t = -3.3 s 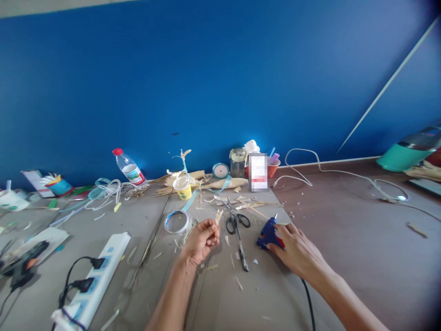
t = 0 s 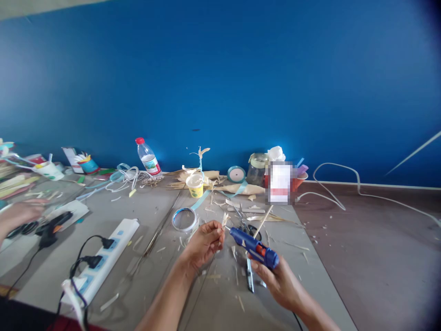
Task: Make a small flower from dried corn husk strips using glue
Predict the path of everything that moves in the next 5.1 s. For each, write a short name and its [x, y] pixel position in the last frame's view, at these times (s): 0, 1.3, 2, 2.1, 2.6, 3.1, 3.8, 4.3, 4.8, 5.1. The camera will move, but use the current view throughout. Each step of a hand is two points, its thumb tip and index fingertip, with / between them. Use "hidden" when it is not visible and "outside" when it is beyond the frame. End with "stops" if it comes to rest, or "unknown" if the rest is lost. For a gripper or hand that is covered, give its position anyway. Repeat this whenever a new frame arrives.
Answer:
blue hot glue gun: [258, 250] hidden [292, 263] [291, 263] [296, 270] stops
small corn husk flower: [225, 222] [223, 220] [227, 223] [227, 223] [229, 225] [229, 225] [229, 224] [226, 222] [227, 221] [233, 227]
left hand: [224, 229]/[221, 232] [223, 229]/[219, 230] [226, 233]/[222, 234] [227, 234]/[223, 234] [228, 235]/[226, 235] [227, 234]/[225, 235] [228, 234]/[224, 235] [226, 232]/[221, 234] [225, 230]/[225, 231] [231, 237]/[228, 238]

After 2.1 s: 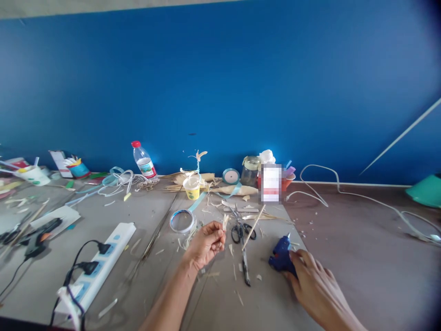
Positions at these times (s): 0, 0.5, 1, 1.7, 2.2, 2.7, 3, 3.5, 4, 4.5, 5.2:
small corn husk flower: [225, 222] [227, 223] [227, 223] [227, 222] [224, 221] [225, 220] [231, 225] [237, 232] [238, 234] [240, 238] [235, 230]
left hand: [225, 231]/[221, 232] [227, 233]/[224, 233] [226, 232]/[223, 233] [227, 232]/[222, 233] [224, 230]/[220, 232] [223, 228]/[223, 230] [230, 234]/[226, 236] [231, 238]/[232, 239] [230, 240]/[231, 241] [234, 242]/[233, 245] [231, 236]/[229, 239]
right hand: [291, 269]/[287, 256] [233, 243]/[224, 231] [232, 247]/[225, 227] [233, 247]/[224, 228] [234, 244]/[227, 230] [237, 232]/[240, 236] [233, 236]/[230, 237] [251, 223]/[247, 222] [253, 221]/[244, 228] [242, 230]/[243, 237] [236, 236]/[235, 235]

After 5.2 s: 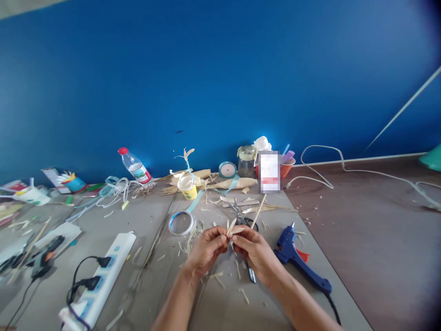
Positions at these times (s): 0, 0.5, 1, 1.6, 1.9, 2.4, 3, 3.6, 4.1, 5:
small corn husk flower: [232, 230] [233, 230] [234, 229] [233, 228] [234, 228] [233, 227] [235, 227] [232, 223] [220, 215] [222, 217]
left hand: [228, 237]/[227, 239] [230, 236]/[231, 239] [231, 237]/[229, 242] [232, 237]/[226, 245] [231, 236]/[228, 245] [230, 236]/[228, 241] [229, 234]/[228, 232] [225, 231]/[224, 229] [217, 225]/[220, 224] [221, 225]/[222, 226]
right hand: [233, 237]/[232, 235] [232, 236]/[233, 233] [232, 235]/[233, 236] [232, 235]/[232, 241] [233, 234]/[232, 241] [232, 233]/[233, 236] [233, 231]/[236, 237] [234, 234]/[234, 231] [241, 233]/[240, 237] [231, 242]/[225, 226]

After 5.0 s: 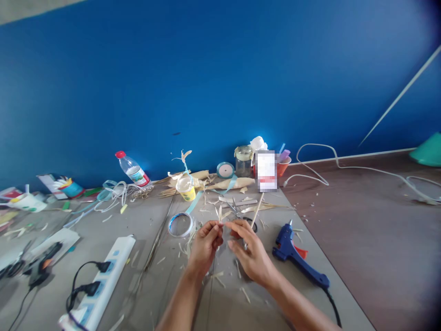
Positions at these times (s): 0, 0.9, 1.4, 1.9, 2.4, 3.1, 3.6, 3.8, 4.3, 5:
small corn husk flower: [220, 217] [217, 215] [215, 215] [232, 228] [240, 238] [233, 229] [208, 210] stops
left hand: [220, 225]/[221, 226] [217, 225]/[218, 225] [216, 224]/[218, 225] [227, 236]/[229, 239] [233, 246]/[233, 249] [225, 239]/[227, 239] [207, 222]/[208, 221] stops
right hand: [231, 241]/[224, 226] [239, 236]/[236, 247] [239, 230]/[233, 224] [242, 215]/[237, 223] [239, 228]/[241, 236] [249, 216]/[254, 223] [245, 220]/[248, 227] [244, 220]/[245, 223] [240, 219]/[239, 217] [225, 196]/[225, 197]

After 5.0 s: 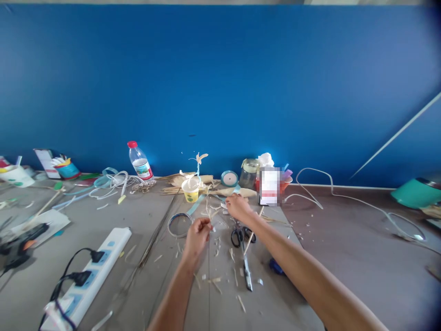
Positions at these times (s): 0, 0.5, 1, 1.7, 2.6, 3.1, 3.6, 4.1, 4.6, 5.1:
wide corn husk strip: hidden hidden [228, 203] [226, 205] [244, 200] [234, 226] [224, 230] [224, 230] [221, 234] [220, 226]
light blue ribbon: [198, 203] [203, 198] [206, 197] stops
left hand: [211, 225]/[211, 223] [213, 225]/[212, 224] [212, 227]/[214, 225] [210, 230]/[216, 224] [210, 229]/[206, 226] [216, 226]/[209, 226] [207, 221]/[211, 224] [204, 219]/[204, 225] [207, 222]/[210, 228] [216, 224]/[216, 223]
right hand: [228, 203]/[227, 204] [223, 199]/[220, 200] [232, 194]/[230, 196] [221, 198]/[222, 196] [249, 213]/[246, 212] [234, 236]/[235, 237] [224, 242]/[226, 241] [225, 238]/[225, 237] stops

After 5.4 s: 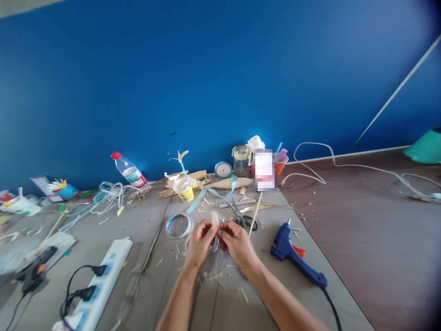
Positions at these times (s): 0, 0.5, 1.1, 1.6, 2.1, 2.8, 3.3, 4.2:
wide corn husk strip: [215, 222] [213, 220] [219, 224] [228, 227] [216, 221] [221, 223] [219, 233] [213, 226]
left hand: [216, 226]/[216, 231] [213, 224]/[213, 229] [218, 229]/[219, 233] [224, 236]/[223, 240] [217, 227]/[216, 230] [223, 233]/[221, 233] [217, 227]/[217, 231] [210, 225]/[209, 227]
right hand: [217, 231]/[217, 234] [226, 223]/[227, 233] [227, 222]/[227, 218] [232, 217]/[233, 225] [258, 206]/[250, 201] [225, 231]/[223, 231] [224, 233]/[220, 240] [240, 228]/[241, 218]

